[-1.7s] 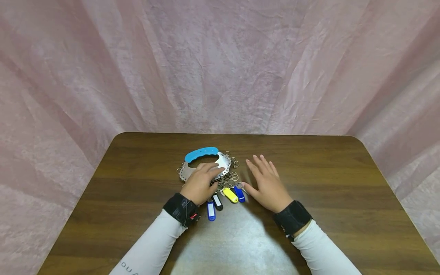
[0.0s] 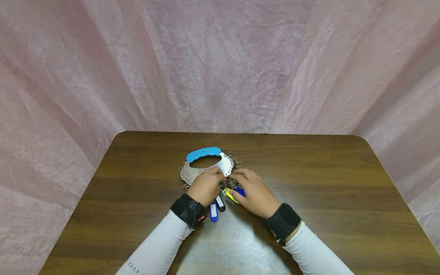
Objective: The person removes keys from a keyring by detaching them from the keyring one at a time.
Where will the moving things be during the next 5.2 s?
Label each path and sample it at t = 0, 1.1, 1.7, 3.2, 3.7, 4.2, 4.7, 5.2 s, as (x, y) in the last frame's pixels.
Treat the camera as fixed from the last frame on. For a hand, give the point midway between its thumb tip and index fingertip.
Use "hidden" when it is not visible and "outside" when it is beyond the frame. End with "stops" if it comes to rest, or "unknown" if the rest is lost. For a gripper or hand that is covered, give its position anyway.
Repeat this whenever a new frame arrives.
yellow key tag: (232, 196) (229, 193) hidden (231, 186) (233, 183) (233, 180) stops
left hand: (220, 181) (220, 182) (220, 182) (221, 177) (219, 175) (219, 172) (221, 170) (218, 174)
right hand: (228, 183) (222, 189) (221, 188) (224, 183) (224, 178) stops

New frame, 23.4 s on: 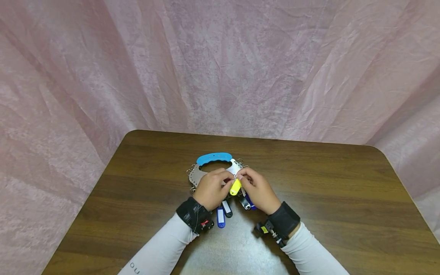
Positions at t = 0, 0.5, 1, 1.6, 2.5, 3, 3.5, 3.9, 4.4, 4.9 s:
yellow key tag: (236, 187) (236, 186) (236, 188) (241, 188) (242, 188) (244, 189) (252, 189) (263, 190) (278, 191) (294, 191)
right hand: (235, 176) (236, 176) (235, 176) (235, 175) (236, 175) (239, 176) (247, 176) (259, 177) (274, 178) (290, 178)

